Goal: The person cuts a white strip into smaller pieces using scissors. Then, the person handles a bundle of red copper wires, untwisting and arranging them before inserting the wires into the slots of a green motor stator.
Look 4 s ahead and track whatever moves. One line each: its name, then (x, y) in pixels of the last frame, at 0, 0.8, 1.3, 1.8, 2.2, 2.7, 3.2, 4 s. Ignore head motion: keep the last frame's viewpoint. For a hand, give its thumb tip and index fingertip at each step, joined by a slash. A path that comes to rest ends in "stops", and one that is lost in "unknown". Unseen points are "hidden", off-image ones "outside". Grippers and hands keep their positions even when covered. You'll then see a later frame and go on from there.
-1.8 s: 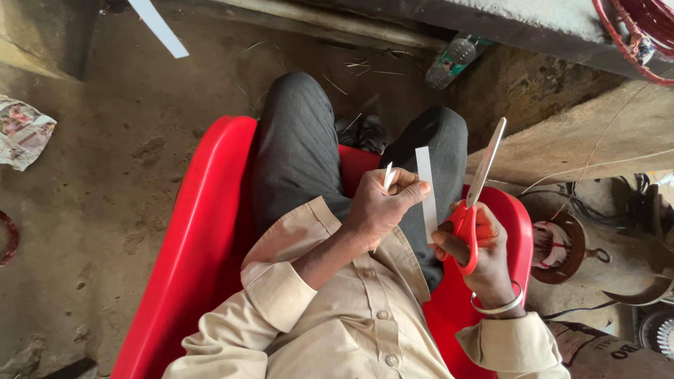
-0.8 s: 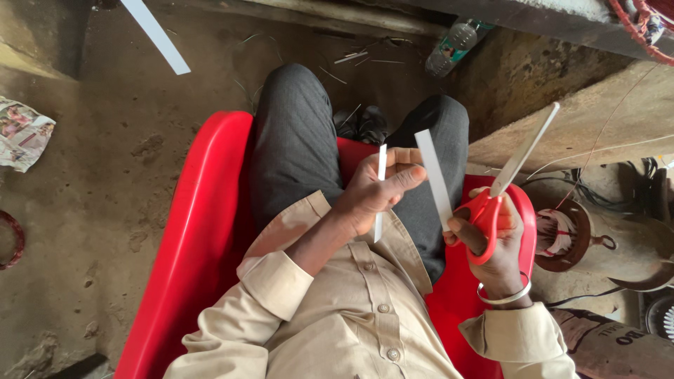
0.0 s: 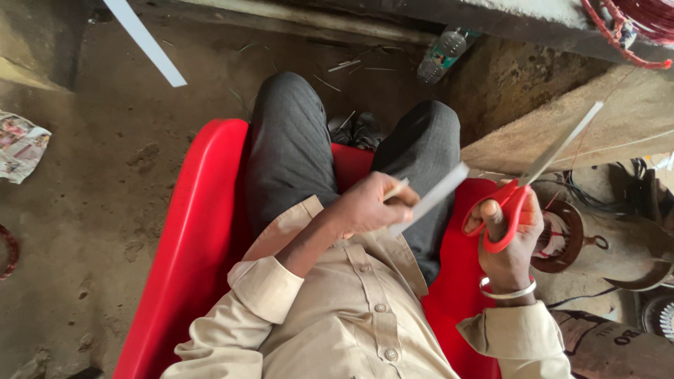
red-handled scissors: (519, 186) (433, 215) (432, 216) (432, 217) (430, 215) (431, 218) (426, 214) (435, 211)
wide white strip: (430, 199) (405, 130) (404, 137) (398, 137) (394, 138) (409, 165) (403, 165) (412, 182)
narrow white strip: (394, 192) (369, 164) (368, 170) (366, 174) (359, 169) (369, 178) (361, 176) (367, 173)
left hand: (413, 216)/(423, 207) (409, 159)/(410, 152) (409, 165)/(407, 156) (406, 165)/(404, 156) (399, 154)/(399, 146) (411, 177)/(407, 168) (400, 164)/(403, 157) (405, 155)/(404, 147)
right hand: (487, 208)/(499, 186) (411, 256)/(425, 208) (408, 255)/(425, 207) (410, 248)/(425, 209) (408, 244)/(427, 209) (402, 249)/(429, 203) (405, 242)/(426, 208) (410, 243)/(435, 202)

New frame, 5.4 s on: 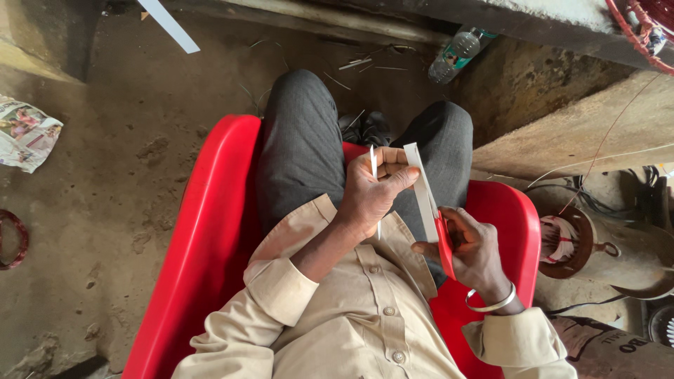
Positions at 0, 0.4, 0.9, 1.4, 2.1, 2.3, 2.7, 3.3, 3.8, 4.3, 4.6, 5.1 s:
red-handled scissors: (439, 219) (439, 222) (446, 217) (448, 215) (459, 190) (453, 204) (490, 215) (472, 200) (456, 206) (433, 212) (434, 216) (446, 211)
wide white strip: (422, 193) (418, 193) (437, 213) (438, 211) (366, 150) (336, 163) (361, 163) (371, 166) (380, 169) (378, 184) (380, 185) (393, 190)
narrow white strip: (376, 182) (373, 185) (387, 191) (387, 191) (325, 157) (306, 164) (349, 210) (379, 187) (363, 161) (360, 182) (361, 182) (375, 183)
thin white sliver: hidden hidden hidden hidden (413, 176) (413, 176) (413, 176) (421, 181) (416, 135) (404, 138) (399, 138) (403, 146)
left hand: (415, 171)/(415, 162) (412, 167)/(410, 156) (431, 185)/(427, 177) (431, 183)/(426, 174) (352, 133)/(355, 133) (333, 140)/(334, 137) (384, 177)/(383, 177) (426, 176)/(426, 150) (392, 129)/(388, 126) (372, 139)/(372, 143) (372, 140)/(372, 143) (396, 145)/(393, 147)
right hand: (415, 250)/(436, 213) (423, 256)/(429, 223) (422, 250)/(430, 215) (426, 247)/(432, 213) (451, 215)/(467, 195) (460, 231)/(462, 205) (484, 239)/(493, 215) (468, 224)/(471, 205) (445, 235)/(448, 206) (420, 241)/(427, 214) (420, 249)/(428, 216) (426, 237)/(439, 215)

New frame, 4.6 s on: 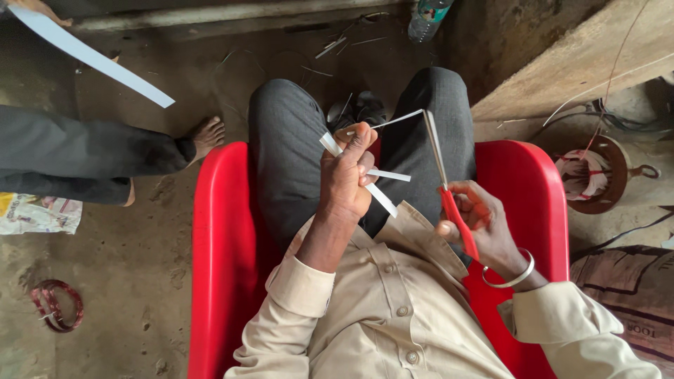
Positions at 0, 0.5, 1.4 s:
red-handled scissors: (447, 193) (458, 183) outside
wide white strip: (381, 174) (396, 175) (370, 177)
narrow white strip: (360, 176) (375, 172) (350, 165)
left hand: (360, 128)/(361, 131) (389, 126)/(386, 129) (360, 126)/(368, 124)
right hand: (439, 232)/(439, 194) (442, 216)/(450, 187) outside

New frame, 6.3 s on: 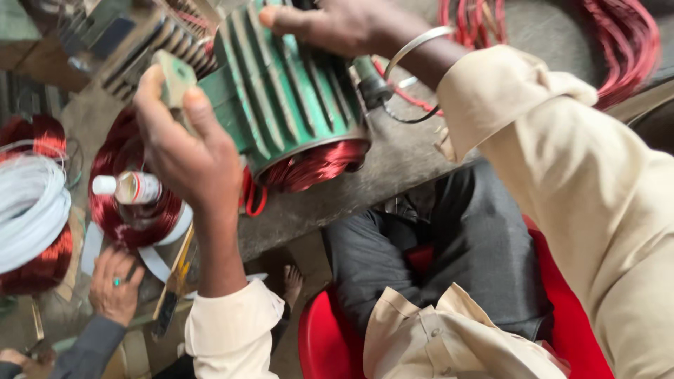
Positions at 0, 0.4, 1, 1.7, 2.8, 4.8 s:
green motor stator: (286, 93) (271, 95) (254, 117) (250, 116) (253, 126) (253, 126)
large red copper wire bundle: (558, 47) (558, 47) (558, 47) (551, 33) (504, 33) (485, 68)
left hand: (188, 86)/(156, 68) (147, 65)/(147, 50) (157, 27)/(158, 10) (374, 184)/(342, 104) (382, 268)/(367, 241) (500, 200)/(510, 198)
right hand: (255, 20)/(286, 7) (290, 98)/(308, 0) (332, 190)/(339, 92) (499, 114)/(505, 92) (498, 113)/(485, 96) unknown

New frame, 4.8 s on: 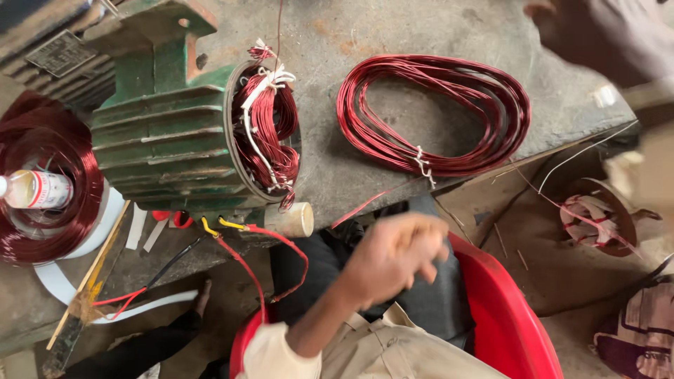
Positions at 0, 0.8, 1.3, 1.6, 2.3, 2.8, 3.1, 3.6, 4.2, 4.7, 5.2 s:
small red copper wire coil: hidden (422, 84) (408, 197) (402, 203) (387, 215) (412, 215) (391, 218) (430, 236) (445, 255) (443, 251) (435, 248)
left hand: (434, 235)/(443, 230) (367, 281)/(375, 268) (288, 203)/(343, 212) (285, 225)/(314, 250) (289, 248)/(316, 269) (293, 243)/(322, 266) (291, 233)/(316, 254) (346, 257)/(372, 294) (343, 311)/(386, 259) (368, 286)/(375, 282) (339, 244)/(370, 257)

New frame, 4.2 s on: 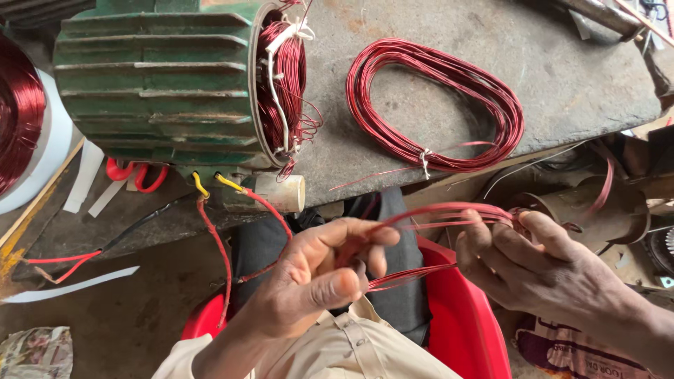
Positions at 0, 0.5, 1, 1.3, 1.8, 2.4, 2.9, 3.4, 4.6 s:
small red copper wire coil: (434, 240) (428, 238) (434, 229) (428, 213) (424, 226) (390, 188) (401, 210) (364, 258) (388, 233)
left hand: (349, 282)/(383, 238) (364, 264)/(365, 263) (337, 219)/(364, 237) (334, 216)/(356, 235) (351, 235)/(367, 254) (310, 207)/(340, 210) (314, 201)/(345, 219) (454, 301)/(455, 255) (444, 277)/(453, 285)
right hand: (502, 247)/(477, 234) (493, 262)/(468, 245) (478, 273)/(450, 252) (453, 275)/(436, 260) (505, 213)/(482, 217) (513, 226)/(509, 235) (484, 223)/(472, 220) (451, 289)/(446, 285) (486, 293)/(479, 269)

